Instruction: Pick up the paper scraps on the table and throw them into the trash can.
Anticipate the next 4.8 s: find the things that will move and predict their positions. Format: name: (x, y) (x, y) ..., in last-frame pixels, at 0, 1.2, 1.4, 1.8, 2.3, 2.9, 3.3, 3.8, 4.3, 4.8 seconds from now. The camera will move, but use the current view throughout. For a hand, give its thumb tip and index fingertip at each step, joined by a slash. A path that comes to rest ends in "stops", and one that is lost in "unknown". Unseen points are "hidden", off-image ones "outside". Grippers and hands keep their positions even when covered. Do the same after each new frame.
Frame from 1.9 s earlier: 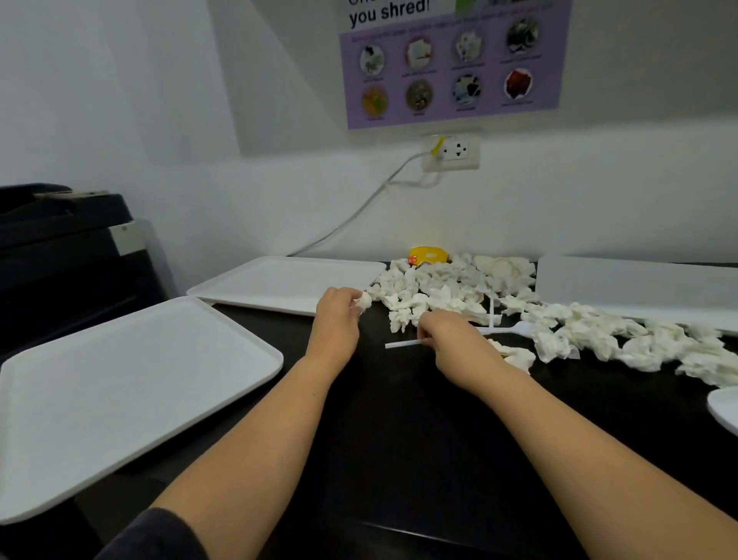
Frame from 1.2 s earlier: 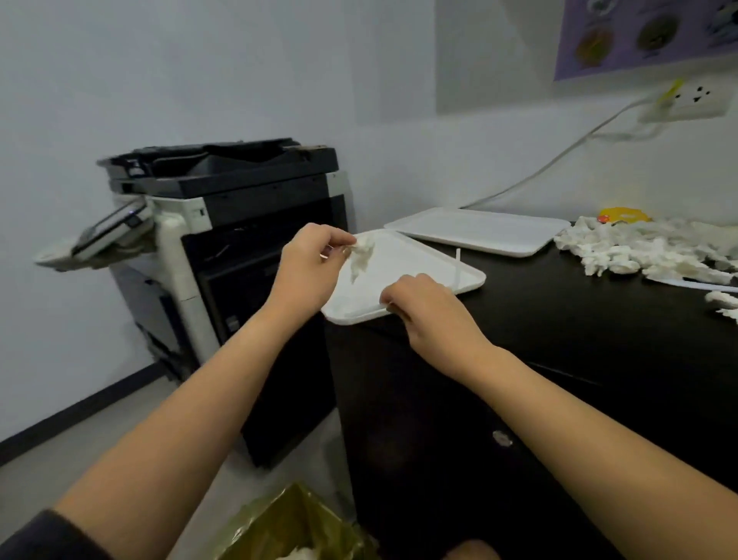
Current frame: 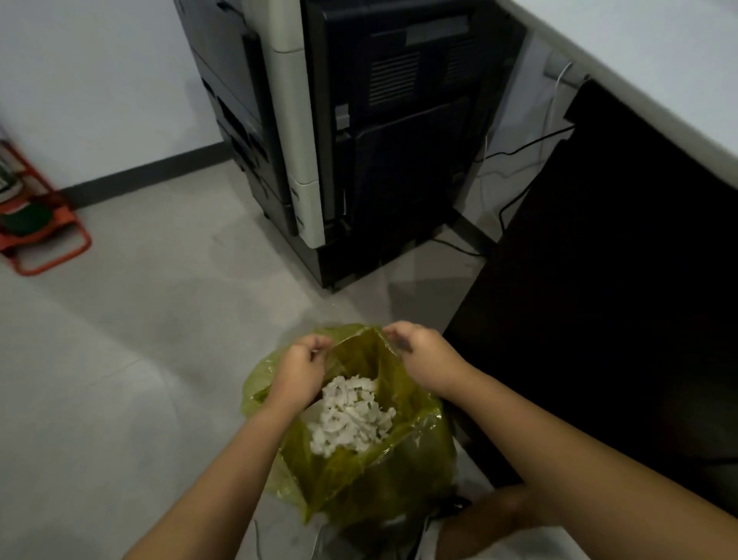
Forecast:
small crumpled white paper scrap: hidden hidden outside outside outside (346, 260) hidden hidden hidden hidden
small crumpled white paper scrap: hidden hidden outside outside outside (414, 284) hidden hidden hidden hidden
left hand: (322, 348)/(333, 340) outside outside outside outside (340, 269)/(349, 247) (318, 366)/(316, 344) (337, 252)/(362, 232) outside outside
right hand: (396, 352)/(378, 326) outside outside outside outside (420, 285)/(402, 255) (392, 383)/(362, 350) (425, 286)/(402, 261) unknown

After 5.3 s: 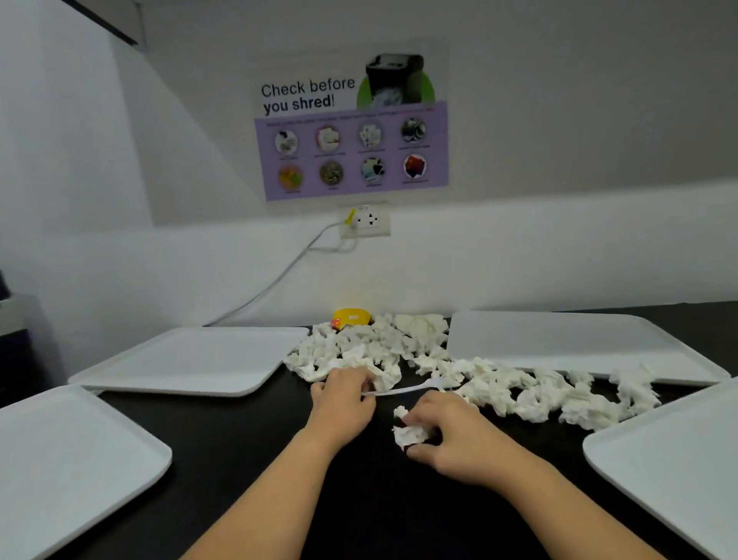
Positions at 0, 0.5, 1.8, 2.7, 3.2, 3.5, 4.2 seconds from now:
white plastic spoon: (406, 390) (372, 410) outside hidden hidden hidden hidden
curled white paper scrap: (409, 433) (398, 441) outside hidden hidden hidden hidden
left hand: (368, 387)/(377, 373) (323, 411)/(337, 409) unknown
right hand: (400, 442)/(396, 417) (421, 431)/(392, 428) outside outside outside (384, 447)/(370, 432) (493, 405)/(471, 372)

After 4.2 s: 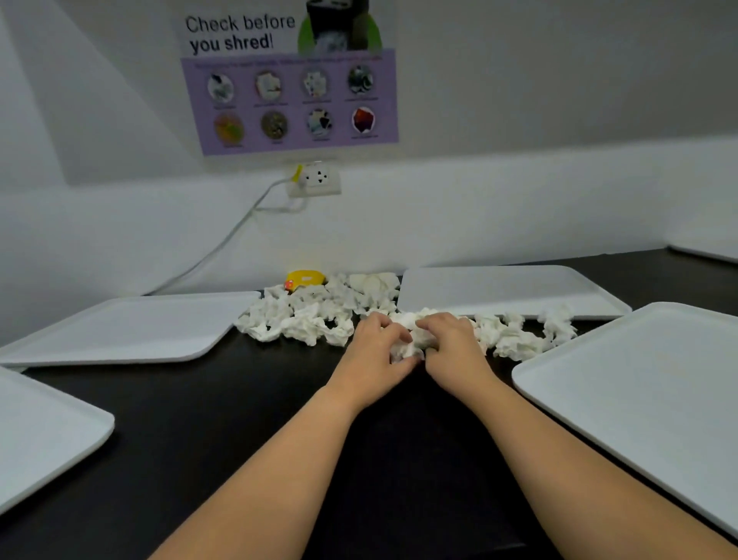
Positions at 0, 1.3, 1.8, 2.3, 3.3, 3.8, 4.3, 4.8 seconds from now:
crumpled white paper wad: (402, 350) outside outside outside hidden hidden hidden hidden
long twisted white paper scrap: (422, 336) (119, 463) outside outside hidden hidden hidden hidden
left hand: (418, 354)/(410, 337) (34, 555)/outside outside outside outside outside (267, 393)/(279, 376) (431, 347)/(434, 327)
right hand: (438, 348)/(419, 320) (179, 452)/(156, 441) outside outside outside outside (354, 361)/(334, 348) (492, 333)/(475, 314)

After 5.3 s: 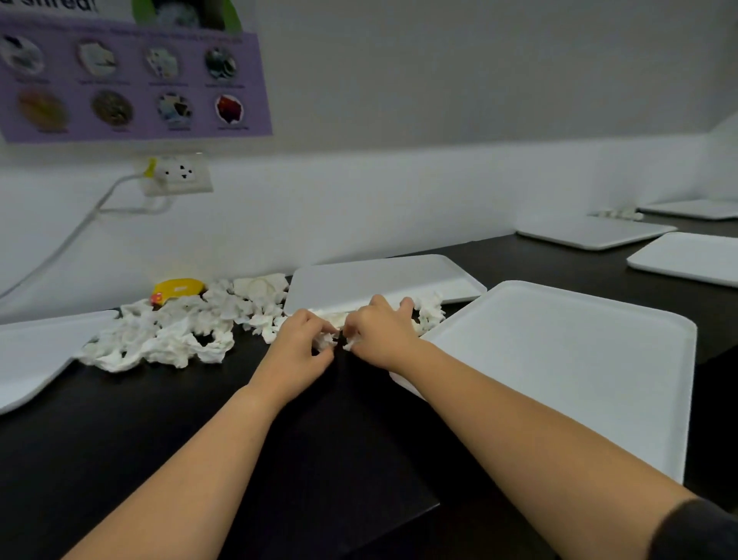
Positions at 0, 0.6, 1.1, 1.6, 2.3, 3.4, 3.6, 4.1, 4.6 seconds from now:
small white paper wad: (326, 341) (192, 405) outside hidden hidden hidden hidden hidden hidden
small white paper wad: (351, 342) (234, 381) outside hidden hidden hidden hidden hidden hidden
left hand: (328, 346)/(337, 330) (198, 413)/(210, 386) outside unknown
right hand: (357, 338)/(341, 334) (238, 383)/(228, 366) outside unknown

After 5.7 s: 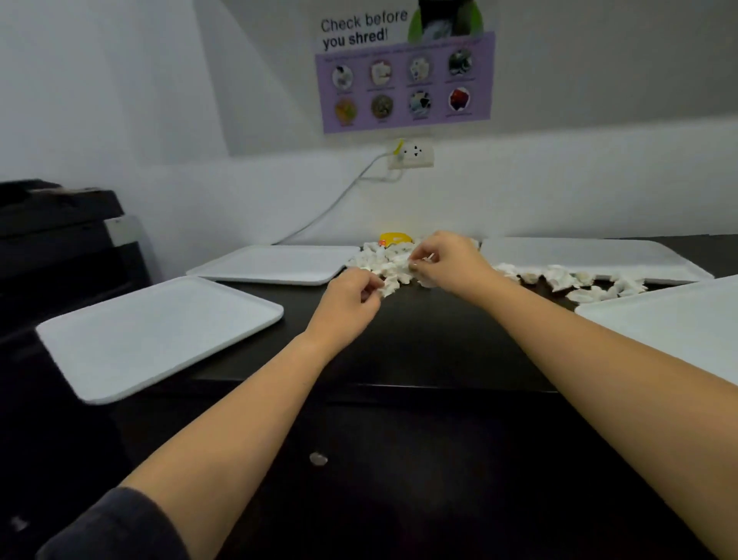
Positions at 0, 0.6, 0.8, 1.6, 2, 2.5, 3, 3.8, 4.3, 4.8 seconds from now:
small crumpled white paper scrap: (384, 286) (52, 446) outside hidden hidden hidden hidden hidden hidden hidden
crumpled white paper scrap: (412, 264) (97, 431) (4, 559) hidden hidden hidden hidden hidden hidden hidden
twisted white paper scrap: hidden hidden hidden hidden hidden hidden hidden (480, 272) (476, 278) (439, 299)
small crumpled white paper scrap: hidden hidden hidden hidden hidden hidden hidden (510, 272) (501, 271) (466, 298)
left hand: (376, 293)/(381, 287) (43, 451)/(50, 440) outside outside outside (50, 498)/(73, 473) (341, 322)/(352, 311) (479, 279)/(472, 266) (466, 279)/(465, 270) (424, 304)/(428, 291)
right hand: (411, 261)/(410, 262) (92, 410)/(92, 410) outside outside outside (110, 463)/(96, 454) (402, 292)/(393, 286) (511, 278)/(512, 262) (511, 276)/(507, 272) (476, 291)/(467, 291)

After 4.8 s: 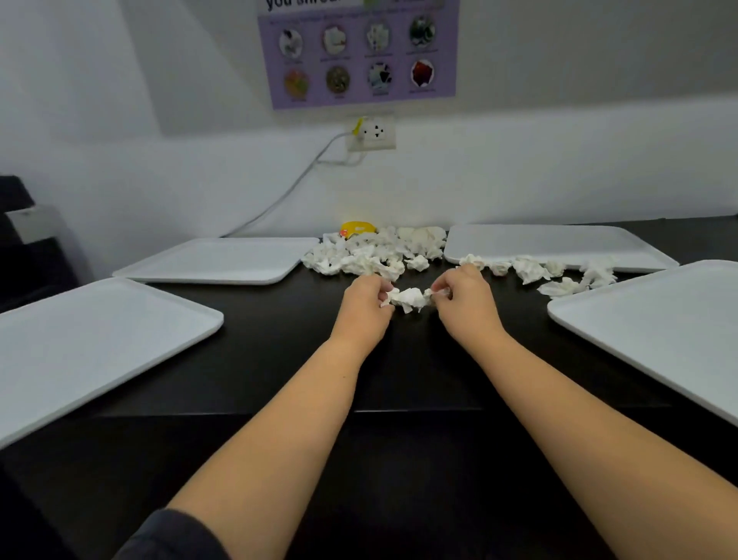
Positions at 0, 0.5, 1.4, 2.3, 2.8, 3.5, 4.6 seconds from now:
twisted white paper scrap: (402, 298) (250, 358) outside hidden hidden hidden hidden
small crumpled white paper scrap: (431, 297) (299, 323) outside hidden hidden hidden hidden
compact white paper wad: hidden (387, 322) (387, 322) (387, 322) (387, 322) (427, 292) (389, 290)
crumpled white paper scrap: hidden hidden hidden hidden hidden (364, 263) (323, 259)
left hand: (386, 304)/(390, 289) (226, 357)/(226, 340) outside outside (157, 352)/(169, 336) (371, 284)/(377, 275) (317, 268)/(316, 269)
right hand: (442, 288)/(433, 288) (314, 322)/(304, 316) outside outside (234, 306)/(220, 296) (415, 298)/(411, 281) (371, 293)/(373, 275)

